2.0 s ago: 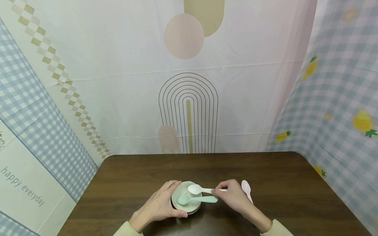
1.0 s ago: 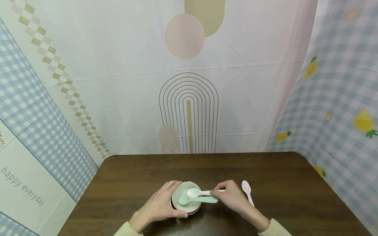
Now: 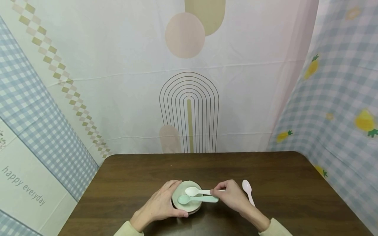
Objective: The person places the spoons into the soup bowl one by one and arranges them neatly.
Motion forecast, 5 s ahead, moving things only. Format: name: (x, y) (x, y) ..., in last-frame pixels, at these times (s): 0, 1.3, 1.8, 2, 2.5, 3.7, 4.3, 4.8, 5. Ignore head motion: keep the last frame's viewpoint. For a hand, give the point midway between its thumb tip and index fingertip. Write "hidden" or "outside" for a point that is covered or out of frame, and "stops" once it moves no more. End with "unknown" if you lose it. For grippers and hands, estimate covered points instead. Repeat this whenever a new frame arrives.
right hand: (213, 194) (208, 191) (208, 189) (209, 189) (208, 189) (214, 183) (221, 184) (225, 186) (227, 188)

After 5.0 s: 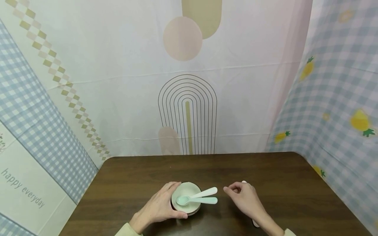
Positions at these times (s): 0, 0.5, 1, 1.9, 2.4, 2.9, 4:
right hand: (226, 189) (233, 194) (237, 197) (247, 200) (249, 202) (250, 205) (250, 208)

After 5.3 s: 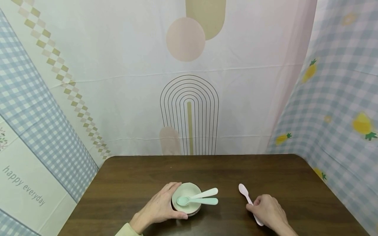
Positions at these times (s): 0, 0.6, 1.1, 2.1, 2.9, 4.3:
pink plastic spoon: (250, 203) (252, 200) (251, 198) (250, 196) (248, 195) (240, 189)
right hand: (252, 208) (252, 204) (252, 201) (251, 199) (248, 197) (242, 194)

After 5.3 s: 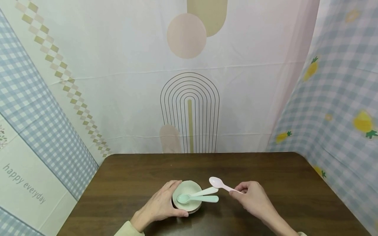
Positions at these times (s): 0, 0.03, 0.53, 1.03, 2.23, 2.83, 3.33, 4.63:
pink plastic spoon: (229, 189) (229, 189) (226, 190) (224, 190) (219, 195) (216, 196) (216, 195) (210, 194)
right hand: (232, 194) (232, 194) (229, 195) (228, 195) (226, 195) (223, 199) (225, 197) (218, 193)

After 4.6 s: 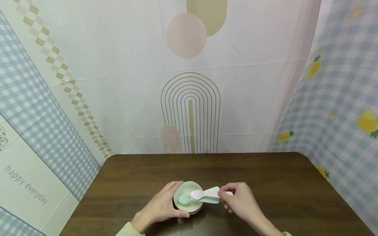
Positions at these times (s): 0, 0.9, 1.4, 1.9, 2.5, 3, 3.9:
pink plastic spoon: (211, 195) (204, 194) (199, 199) (197, 200) (197, 202) (197, 204) hidden
right hand: (220, 194) (214, 196) (209, 201) (210, 206) stops

